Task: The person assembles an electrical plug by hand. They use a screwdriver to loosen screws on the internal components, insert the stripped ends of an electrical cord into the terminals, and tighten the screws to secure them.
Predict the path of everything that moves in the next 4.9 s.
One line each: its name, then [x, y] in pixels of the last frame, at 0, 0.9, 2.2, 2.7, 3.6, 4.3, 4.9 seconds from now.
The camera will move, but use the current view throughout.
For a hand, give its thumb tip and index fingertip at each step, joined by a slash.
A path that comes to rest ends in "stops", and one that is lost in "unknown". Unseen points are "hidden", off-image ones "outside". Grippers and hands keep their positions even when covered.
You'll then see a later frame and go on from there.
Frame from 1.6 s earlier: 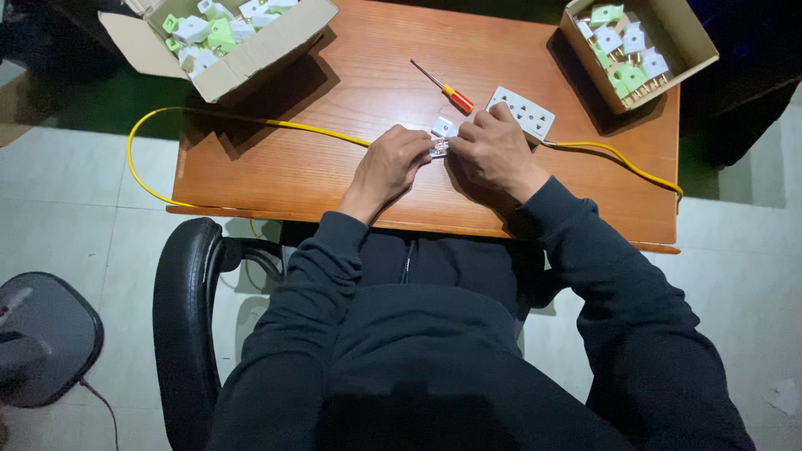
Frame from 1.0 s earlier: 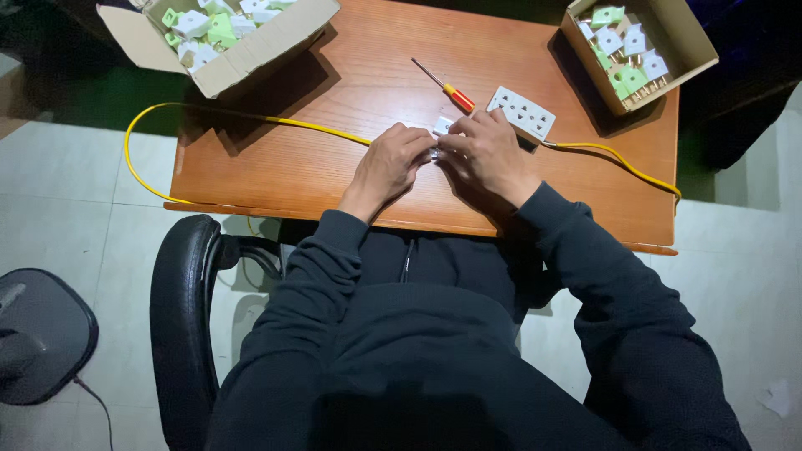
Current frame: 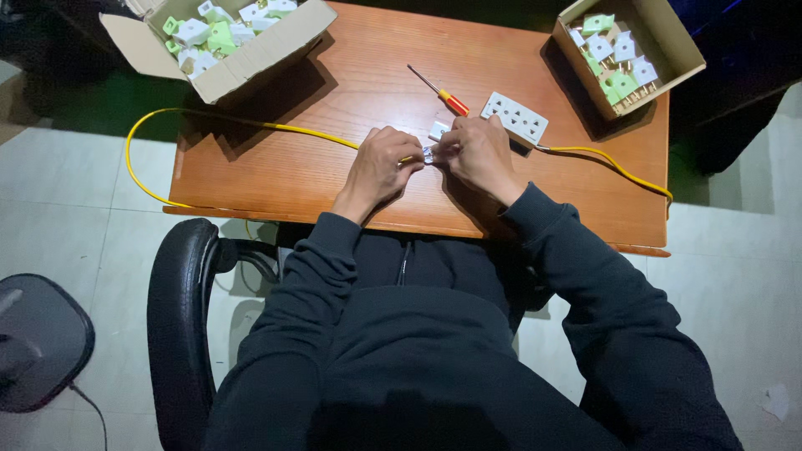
white plug cover: [437, 130] [437, 130] [437, 130] [437, 130] [437, 130] [449, 135] [435, 149]
right hand: [448, 150]/[446, 159] [447, 152]/[446, 160] [437, 156]/[441, 157] [435, 163]/[443, 155] [466, 131]/[461, 124] [462, 139]/[447, 139] [447, 142]/[450, 140]

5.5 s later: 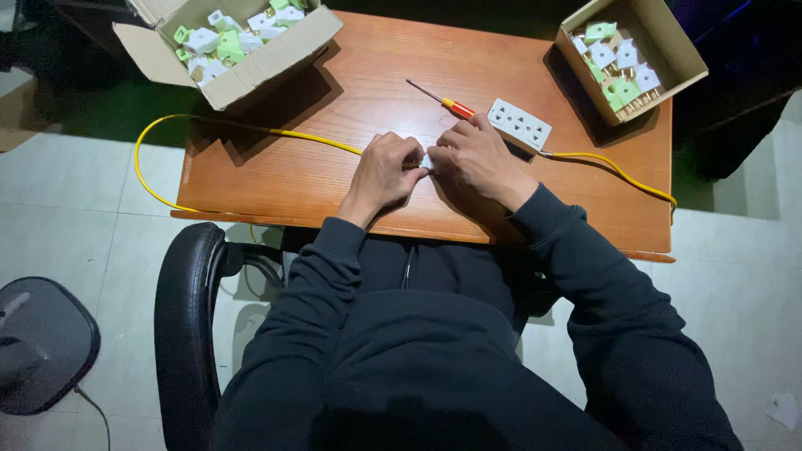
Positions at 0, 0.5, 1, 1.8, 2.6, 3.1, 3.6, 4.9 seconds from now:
white two-pin plug body: [427, 165] [430, 167] [428, 166] [425, 165] [426, 166] [427, 167] [430, 168] [425, 149]
left hand: [425, 175]/[419, 160] [427, 173]/[423, 164] [425, 173]/[423, 160] [417, 168]/[415, 169] [425, 174]/[422, 158] [423, 175]/[421, 160] [424, 177]/[425, 161] [422, 158]/[423, 149]
right hand: [436, 160]/[441, 157] [436, 168]/[443, 162] [434, 168]/[436, 161] [434, 164]/[435, 160] [435, 165]/[437, 161] [434, 166]/[438, 166] [431, 177]/[430, 156] [427, 159]/[427, 140]

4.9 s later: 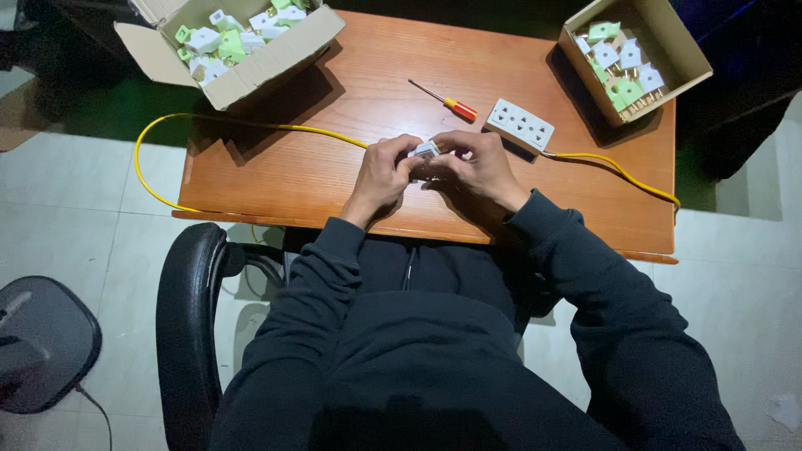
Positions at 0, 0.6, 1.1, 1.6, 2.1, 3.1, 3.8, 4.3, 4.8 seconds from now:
white two-pin plug body: [426, 149] [421, 148] [413, 134] [414, 137] [416, 145] [401, 132] [410, 136] stops
white plug cover: [425, 152] [420, 151] [411, 137] [412, 139] [413, 149] [400, 137] [410, 141] stops
yellow electrical cord: [306, 128] [304, 125] [300, 127] [297, 130] [298, 133] [296, 134] [298, 145] stops
left hand: [423, 158]/[425, 150] [424, 153]/[422, 153] [413, 148]/[414, 127] [413, 152]/[412, 132] [414, 153]/[418, 137] [401, 140]/[399, 127] [415, 144]/[409, 125] [416, 146]/[416, 140] [419, 149]/[421, 139]
right hand: [428, 160]/[429, 141] [429, 169]/[427, 150] [459, 149]/[451, 134] [462, 142]/[457, 124] [438, 146]/[431, 131] [415, 169]/[413, 145] [410, 165]/[407, 165] [408, 171]/[414, 175] [418, 160]/[431, 137]

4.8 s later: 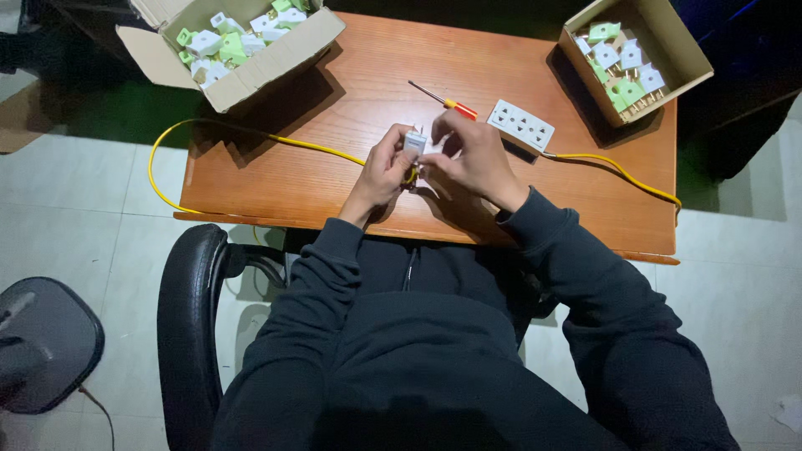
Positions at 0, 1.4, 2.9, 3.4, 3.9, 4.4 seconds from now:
white plug cover: [412, 147] [421, 151] [422, 150] [417, 145] [418, 139] [407, 131]
red and yellow screwdriver: [447, 103] [447, 103] [447, 103] [447, 103] [448, 106] [461, 116]
left hand: [420, 150]/[422, 141] [425, 158]/[425, 157] [427, 161]/[418, 145] [423, 150]/[425, 140] [423, 145]/[411, 140] [416, 137]/[403, 134]
right hand: [419, 161]/[432, 138] [452, 150]/[453, 148] [428, 142]/[424, 144] [423, 138]/[424, 141] [458, 129]/[457, 116] [475, 112]/[475, 110]

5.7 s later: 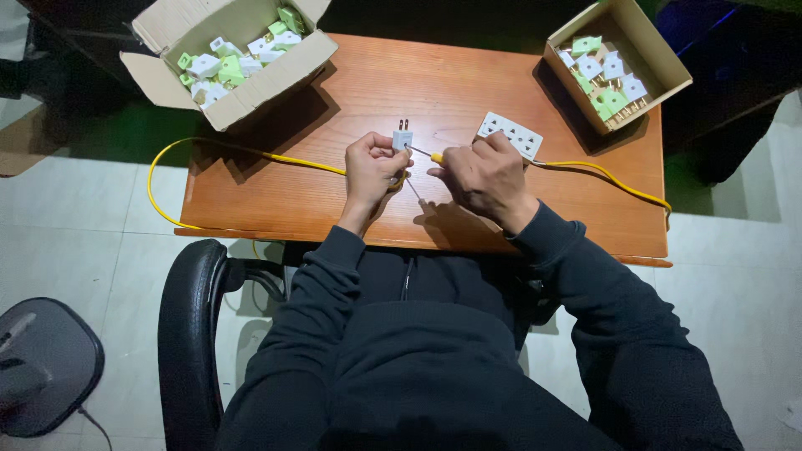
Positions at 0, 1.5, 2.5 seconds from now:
right hand: [437, 165]/[450, 159] [441, 165]/[453, 141] [441, 159]/[465, 154]

